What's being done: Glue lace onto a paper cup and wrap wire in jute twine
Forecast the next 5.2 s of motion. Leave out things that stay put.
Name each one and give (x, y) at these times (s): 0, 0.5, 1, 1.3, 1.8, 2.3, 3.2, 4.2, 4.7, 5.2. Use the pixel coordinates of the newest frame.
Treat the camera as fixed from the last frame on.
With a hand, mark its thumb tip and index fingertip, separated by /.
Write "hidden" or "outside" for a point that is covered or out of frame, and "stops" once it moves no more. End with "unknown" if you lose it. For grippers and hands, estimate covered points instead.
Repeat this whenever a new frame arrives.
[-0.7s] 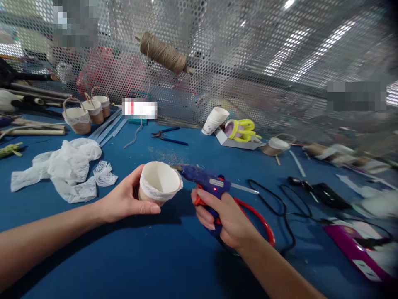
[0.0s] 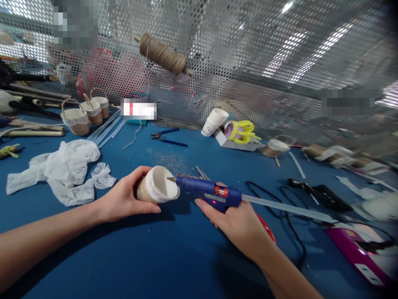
lace-trimmed jute-wrapped paper cup: (158, 186) (158, 188) (156, 183) (156, 184) (156, 182) (157, 185) (159, 188) (154, 181) (156, 186) (151, 180)
blue hot glue gun: (213, 194) (217, 192) (210, 184) (198, 189) (209, 188) (210, 188) (221, 188) (205, 187) (212, 186) (207, 184)
left hand: (208, 208)/(206, 175) (205, 212)/(207, 176) (207, 208)/(204, 173) (209, 209)/(203, 173) (209, 202)/(201, 172) (208, 208)/(204, 176) (204, 214)/(208, 179) (208, 199)/(196, 171) (208, 204)/(199, 176) (208, 203)/(201, 171)
right hand: (243, 198)/(249, 200) (246, 200)/(260, 211) (249, 184)/(247, 197) (240, 189)/(240, 199) (238, 194)/(247, 209) (241, 197)/(262, 221) (253, 198)/(264, 214) (236, 190)/(236, 204) (242, 194)/(259, 218) (246, 184)/(243, 200)

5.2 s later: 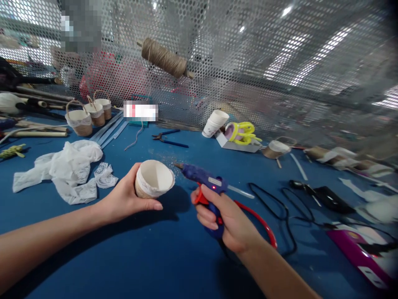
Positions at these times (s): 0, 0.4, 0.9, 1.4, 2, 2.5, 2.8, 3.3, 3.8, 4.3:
blue hot glue gun: (208, 184) (198, 188) (198, 188) (205, 188) (214, 184) (213, 188) (212, 187) (216, 186) (209, 186) (209, 184)
left hand: (210, 203)/(202, 171) (212, 202)/(202, 168) (211, 204)/(201, 170) (210, 201)/(200, 170) (209, 206)/(203, 171) (209, 208)/(202, 173) (209, 210)/(203, 174) (209, 212)/(205, 174) (211, 215)/(209, 173) (207, 198)/(205, 167)
right hand: (247, 184)/(244, 200) (239, 187)/(237, 200) (237, 187)/(235, 203) (233, 191)/(237, 209) (244, 187)/(244, 199) (243, 193)/(247, 206) (242, 195)/(253, 214) (246, 194)/(250, 205) (242, 194)/(244, 207) (245, 186)/(244, 203)

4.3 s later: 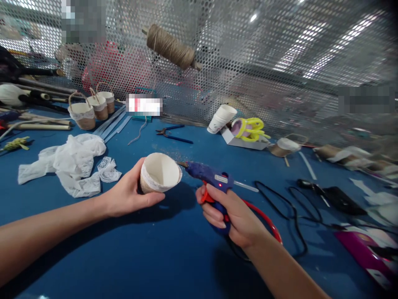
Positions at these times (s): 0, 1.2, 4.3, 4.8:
blue hot glue gun: (213, 180) (223, 182) (228, 192) (215, 181)
left hand: (211, 194)/(209, 163) (213, 199)/(208, 168) (208, 188)/(201, 156) (212, 194)/(208, 165)
right hand: (251, 183)/(249, 200) (250, 191)/(250, 202) (256, 198)/(258, 208) (253, 186)/(250, 198)

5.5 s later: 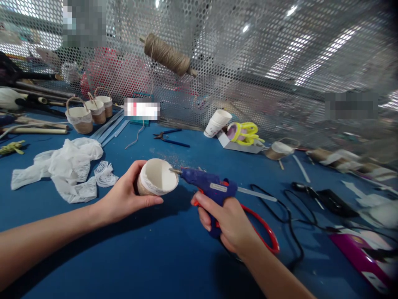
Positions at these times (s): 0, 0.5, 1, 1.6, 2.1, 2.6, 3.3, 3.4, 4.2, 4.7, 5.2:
lace-trimmed jute-wrapped paper cup: (158, 178) (156, 180) (159, 185) (159, 187) (158, 188) (154, 177) (157, 178) (157, 177) (158, 184) (159, 185) (155, 181)
left hand: (208, 197)/(202, 168) (207, 197)/(202, 169) (209, 203)/(206, 174) (208, 204)/(205, 175) (208, 208)/(207, 177) (207, 199)/(202, 166) (207, 196)/(206, 166) (207, 196)/(205, 166) (204, 200)/(206, 173) (203, 202)/(206, 175) (207, 201)/(198, 171)
right hand: (241, 192)/(241, 205) (241, 198)/(253, 214) (248, 198)/(262, 213) (249, 198)/(259, 208) (248, 200)/(258, 208) (251, 189)/(248, 202) (242, 190)/(240, 204) (242, 190)/(240, 203) (244, 195)/(258, 217) (246, 198)/(263, 217) (252, 189)/(249, 200)

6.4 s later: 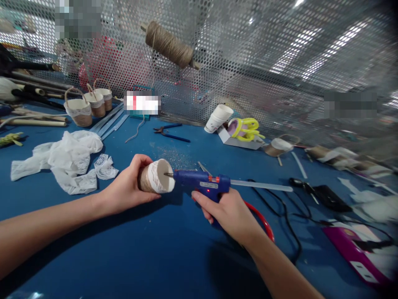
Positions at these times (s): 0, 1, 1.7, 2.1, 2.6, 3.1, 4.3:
blue hot glue gun: (205, 184) (207, 178) (209, 184) (217, 186) (214, 189) (214, 189) (217, 189)
left hand: (206, 193)/(199, 166) (211, 199)/(201, 162) (209, 195)/(199, 163) (209, 195)/(200, 164) (209, 194)/(200, 163) (209, 195)/(201, 163) (207, 190)/(198, 158)
right hand: (239, 191)/(252, 208) (243, 183)/(240, 196) (239, 189)/(243, 202) (245, 191)/(242, 192) (244, 195)/(244, 190) (246, 199)/(245, 202) (254, 203)/(242, 198)

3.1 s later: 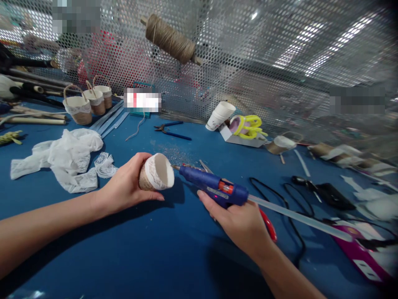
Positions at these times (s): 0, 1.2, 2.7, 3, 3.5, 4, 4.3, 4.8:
blue hot glue gun: (215, 188) (218, 188) (220, 184) (215, 183) (222, 183) (231, 176) (221, 175) (216, 181)
left hand: (211, 193)/(202, 162) (208, 188)/(199, 156) (208, 195)/(204, 163) (208, 196)/(204, 162) (207, 200)/(206, 165) (208, 195)/(208, 164) (206, 184)/(215, 168) (211, 185)/(214, 169)
right hand: (248, 197)/(246, 201) (256, 202)/(244, 197) (251, 194)/(269, 215) (251, 191)/(267, 210) (251, 191)/(263, 209) (259, 185)/(258, 197) (253, 183)/(247, 195) (246, 189)/(241, 199)

